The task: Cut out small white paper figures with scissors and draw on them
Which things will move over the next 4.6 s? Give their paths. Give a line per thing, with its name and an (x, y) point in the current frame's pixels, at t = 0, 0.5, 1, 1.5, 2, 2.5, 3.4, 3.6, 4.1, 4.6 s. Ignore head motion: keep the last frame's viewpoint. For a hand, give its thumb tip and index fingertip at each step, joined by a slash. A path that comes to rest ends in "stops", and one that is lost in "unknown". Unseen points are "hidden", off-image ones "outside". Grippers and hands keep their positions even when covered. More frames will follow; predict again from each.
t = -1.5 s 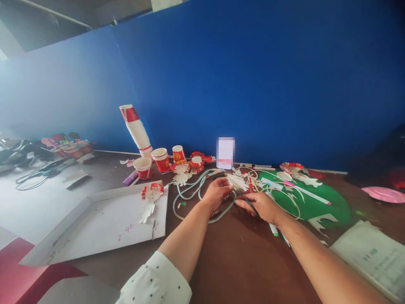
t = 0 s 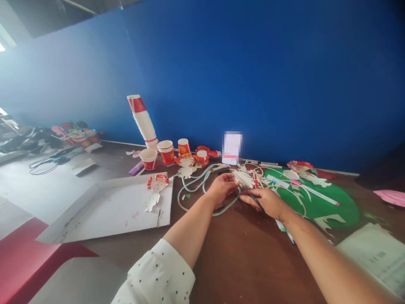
black-handled scissors: (247, 193) (247, 193) (247, 192) (248, 192) (246, 195) (255, 189) (271, 177) (271, 177) (270, 178) (266, 179)
white paper figure: (244, 179) (244, 179) (244, 178) (243, 177) (232, 169) (244, 174) (252, 176) (251, 176) (251, 175) (247, 176)
left hand: (242, 182)/(237, 177) (242, 182)/(238, 177) (242, 182)/(237, 177) (242, 182)/(238, 177) (232, 173)/(225, 170) (241, 178)/(236, 174) (251, 183)/(247, 185) (249, 182)/(246, 184) (252, 183)/(250, 183) (248, 184)/(245, 185)

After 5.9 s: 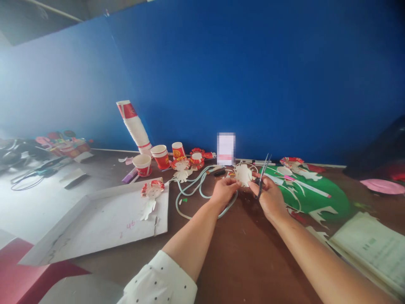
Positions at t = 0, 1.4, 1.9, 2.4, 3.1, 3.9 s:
right hand: (248, 182)/(251, 173) (247, 182)/(251, 175) (245, 183)/(248, 176) (246, 181)/(250, 175) (247, 182)/(251, 176) (244, 187)/(246, 180)

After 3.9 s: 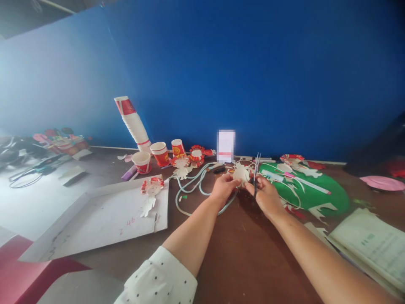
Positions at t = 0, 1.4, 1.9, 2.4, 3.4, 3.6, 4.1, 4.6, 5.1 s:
black-handled scissors: (256, 176) (276, 171) (273, 184) (253, 187) (246, 193) (249, 196) (251, 199) stops
white paper figure: (241, 173) (227, 169) (232, 172) (232, 172) (237, 172) (238, 171) (249, 174) stops
left hand: (244, 178)/(241, 180) (228, 174)/(227, 174) (231, 177)/(231, 177) (232, 177)/(232, 177) (237, 178)/(236, 180) (239, 178)/(238, 179) (247, 180)/(244, 180) (247, 181)/(245, 183) (246, 180)/(242, 183)
right hand: (244, 184)/(246, 177) (262, 174)/(275, 171) (263, 186)/(270, 180) (256, 195)/(259, 198) (252, 198)/(253, 193) (250, 192)/(252, 193) (250, 178)/(248, 178) stops

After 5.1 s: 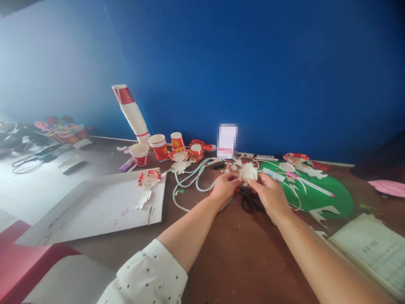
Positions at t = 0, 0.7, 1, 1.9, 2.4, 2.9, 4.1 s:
white paper figure: (249, 172) (236, 169) (235, 171) (246, 173) stops
left hand: (245, 178)/(241, 180) (233, 173)/(232, 175) (232, 175)/(231, 176) (241, 177)/(241, 177) (187, 165)/(177, 163) (186, 163)/(174, 157) (223, 182)/(223, 179)
right hand: (247, 178)/(246, 175) (274, 162)/(272, 159) (285, 168)/(284, 167) (246, 177)/(247, 172) (251, 177)/(252, 178) (250, 178)/(251, 178) (248, 179)/(248, 175)

